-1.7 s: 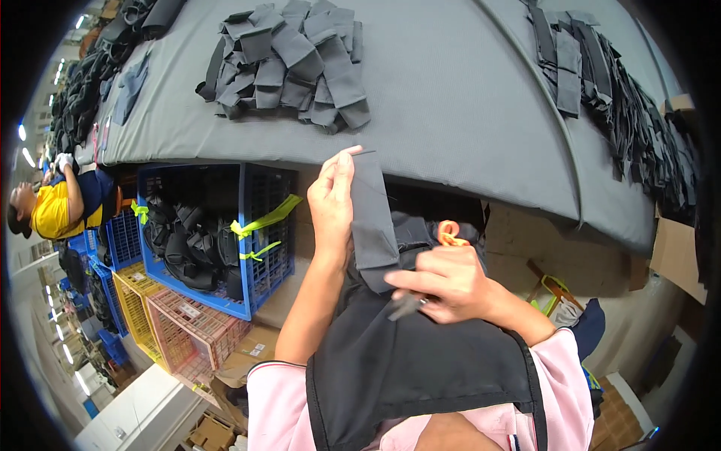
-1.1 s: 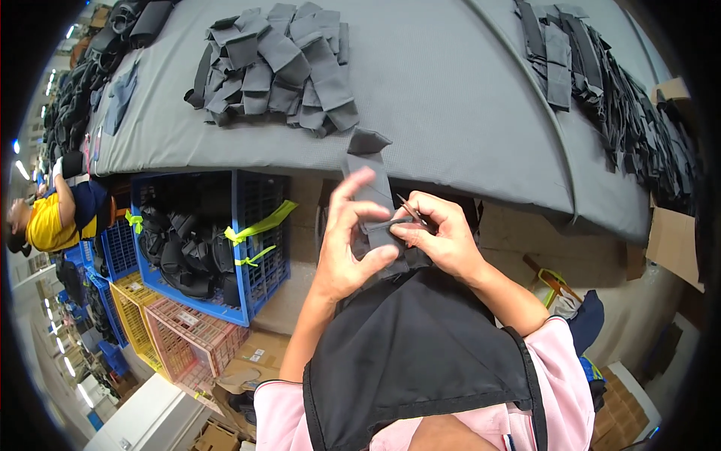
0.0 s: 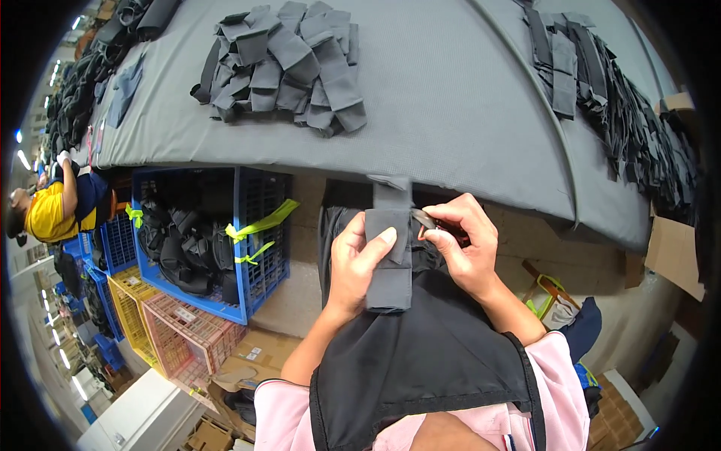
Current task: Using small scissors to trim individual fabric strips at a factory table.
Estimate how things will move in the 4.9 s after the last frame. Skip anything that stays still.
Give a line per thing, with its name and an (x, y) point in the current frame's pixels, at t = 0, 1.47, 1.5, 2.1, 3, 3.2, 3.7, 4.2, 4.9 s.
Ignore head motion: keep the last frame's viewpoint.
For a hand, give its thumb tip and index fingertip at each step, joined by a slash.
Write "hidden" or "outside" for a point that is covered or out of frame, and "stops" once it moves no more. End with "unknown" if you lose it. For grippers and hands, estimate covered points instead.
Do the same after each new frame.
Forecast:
small thread snips with orange cord: (428, 221) (440, 223) (443, 225) (437, 191) (430, 253) stops
left hand: (390, 231)/(395, 219) (384, 218)/(377, 231) (383, 218)/(378, 230) (378, 215)/(387, 211) (380, 214)/(362, 242) stops
right hand: (423, 233)/(430, 210) (421, 235)/(423, 207) (419, 243)/(420, 211) (418, 202)/(420, 195) (429, 260)/(433, 240) stops

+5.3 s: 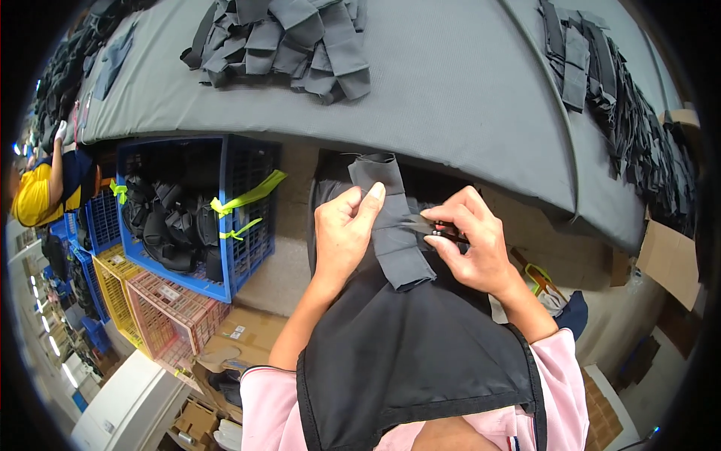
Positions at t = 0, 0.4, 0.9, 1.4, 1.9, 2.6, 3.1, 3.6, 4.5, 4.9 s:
small thread snips with orange cord: (433, 228) (415, 231) (409, 234) (417, 237) (418, 229) (447, 172) (481, 106) outside hidden hidden
grey stitched fabric strip: (393, 224) (395, 225) (394, 226) (390, 225) (378, 216) (417, 179) (463, 124) outside stops
left hand: (379, 187)/(354, 221) (384, 188)/(358, 222) (384, 191)/(359, 223) (380, 190)/(357, 221) (364, 179)/(372, 192) (383, 206)/(392, 214) (378, 173)/(384, 147) (339, 125)/(307, 99) (389, 113)/(365, 74) (351, 67)/(330, 45)
right hand: (434, 236)/(431, 214) (436, 243)/(422, 221) (426, 242)/(417, 226) (424, 249)/(418, 228) (426, 243)/(422, 215) (434, 179)/(431, 184) (482, 107)/(492, 105) outside (562, 66)/(590, 65) (561, 55)/(581, 47)

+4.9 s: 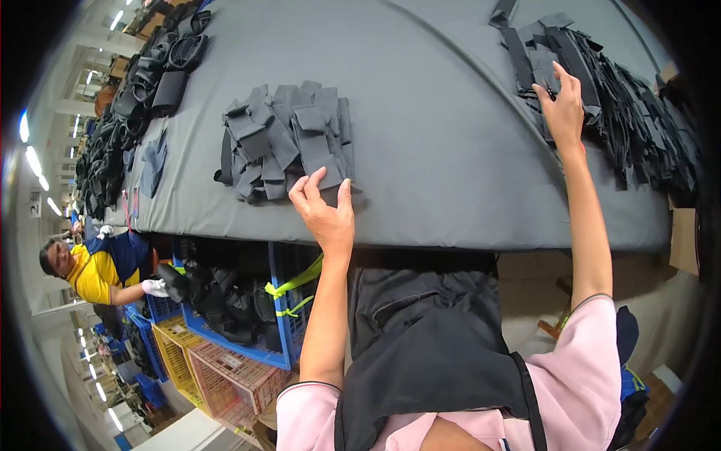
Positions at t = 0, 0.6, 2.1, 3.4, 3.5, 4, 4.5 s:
small thread snips with orange cord: hidden hidden hidden (452, 193) (450, 198) (454, 240) (435, 268)
grey fabric strip with black band: (548, 94) (548, 94) (540, 92) (425, 196) (418, 201) (416, 271) (413, 282)
left hand: (346, 181)/(323, 169) (328, 192)/(313, 179) (340, 224)/(308, 203) (421, 219)/(412, 186) (408, 220)/(403, 191) (397, 234)/(414, 249) (391, 236)/(408, 257)
right hand: (532, 88)/(548, 68) (336, 186)/(342, 181) (526, 98)/(544, 86) (440, 214)/(446, 194) (442, 218)/(442, 198) (443, 259)/(438, 244) (441, 273)/(437, 256)

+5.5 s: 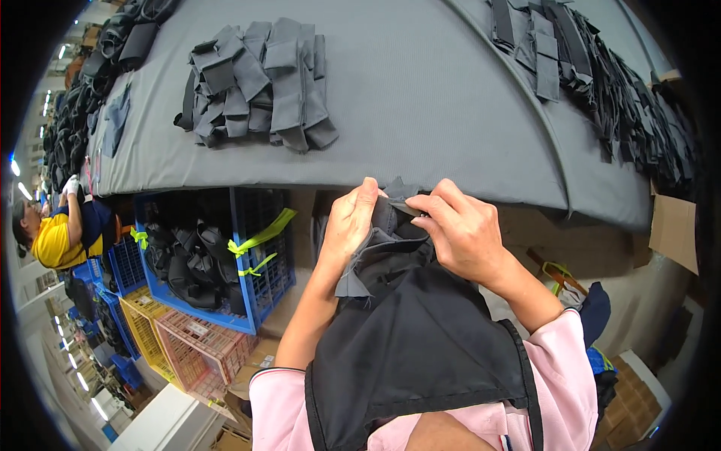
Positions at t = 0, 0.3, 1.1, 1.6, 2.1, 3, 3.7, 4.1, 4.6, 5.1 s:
small thread snips with orange cord: (413, 210) (413, 217) (409, 226) (405, 240) (396, 250) (397, 254) (414, 270) (411, 230) (409, 241) (409, 241)
grey fabric strip with black band: (383, 231) (381, 235) (375, 245) (368, 252) (365, 258) (366, 262) (384, 244) (380, 211) (375, 200) (381, 201)
left hand: (369, 177)/(383, 205) (370, 180)/(383, 208) (366, 189)/(382, 219) (371, 194)/(384, 228) (371, 198)/(384, 231) (377, 203)/(388, 240) (383, 218)/(389, 216) (382, 249)/(378, 212) (383, 242)/(368, 205) (384, 246)/(368, 210)
right hand: (424, 220)/(419, 204) (422, 225)/(417, 207) (422, 232)/(417, 217) (420, 243)/(416, 229) (414, 248)/(407, 236) (412, 258)/(406, 242) (417, 267)/(403, 244) (416, 238)/(403, 218) (418, 251)/(416, 230) (420, 250)/(417, 234)

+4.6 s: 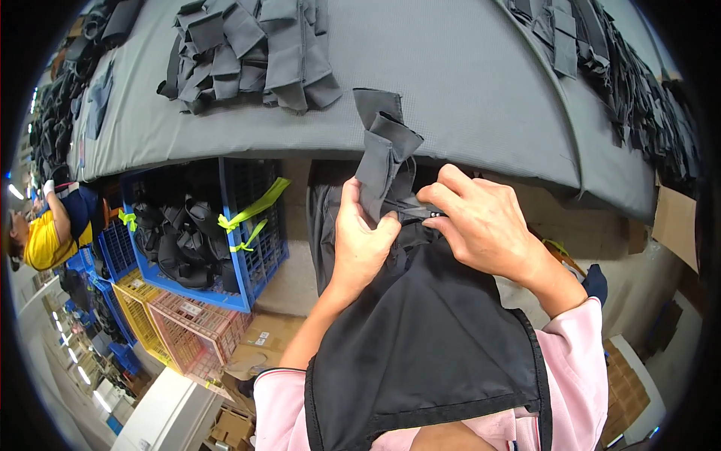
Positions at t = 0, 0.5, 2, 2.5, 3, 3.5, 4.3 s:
small thread snips with orange cord: (426, 212) (426, 212) (413, 214) (556, 162) hidden hidden (557, 160)
grey fabric strip with black band: (385, 166) (391, 167) (371, 164) (321, 179) (297, 171) (306, 172) (308, 174)
left hand: (395, 213)/(377, 171) (395, 217)/(376, 177) (385, 206)/(360, 172) (342, 191)/(332, 158) (322, 196)/(316, 165) (332, 199)/(327, 167) (351, 193)/(340, 153)
right hand: (435, 223)/(434, 200) (437, 222)/(436, 204) (420, 221)/(420, 203) (536, 182)/(509, 162) unknown

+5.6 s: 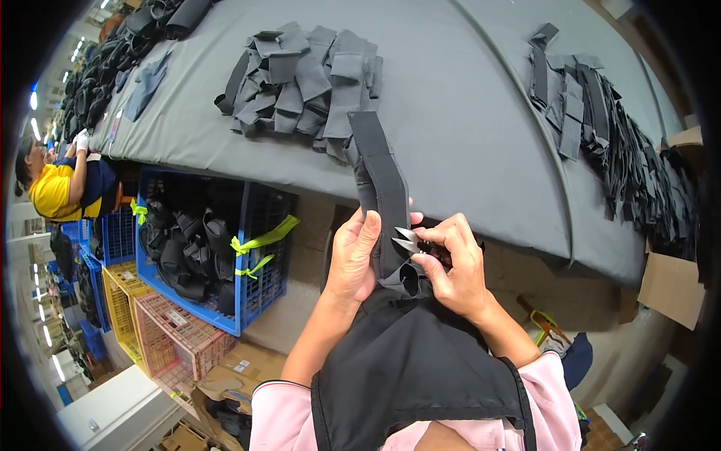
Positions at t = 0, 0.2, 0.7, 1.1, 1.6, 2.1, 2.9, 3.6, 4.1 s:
small thread snips with orange cord: (417, 246) (411, 245) (417, 249) (398, 268) (404, 264) (405, 268) (438, 250) (428, 246) (431, 252)
grey fabric strip with black band: (384, 192) (387, 195) (391, 198) (369, 186) (371, 196) (373, 205) (374, 209) (387, 218) (390, 226)
left hand: (370, 212)/(400, 201) (370, 211)/(403, 200) (374, 213)/(408, 207) (354, 200)/(381, 197) unknown
right hand: (416, 253)/(425, 231) (412, 255)/(420, 236) (414, 256)/(422, 240) (390, 274)/(394, 245) (404, 273)/(413, 255) (406, 273)/(411, 261) (429, 255)/(437, 238) (429, 255)/(436, 237) (431, 259)/(435, 243)

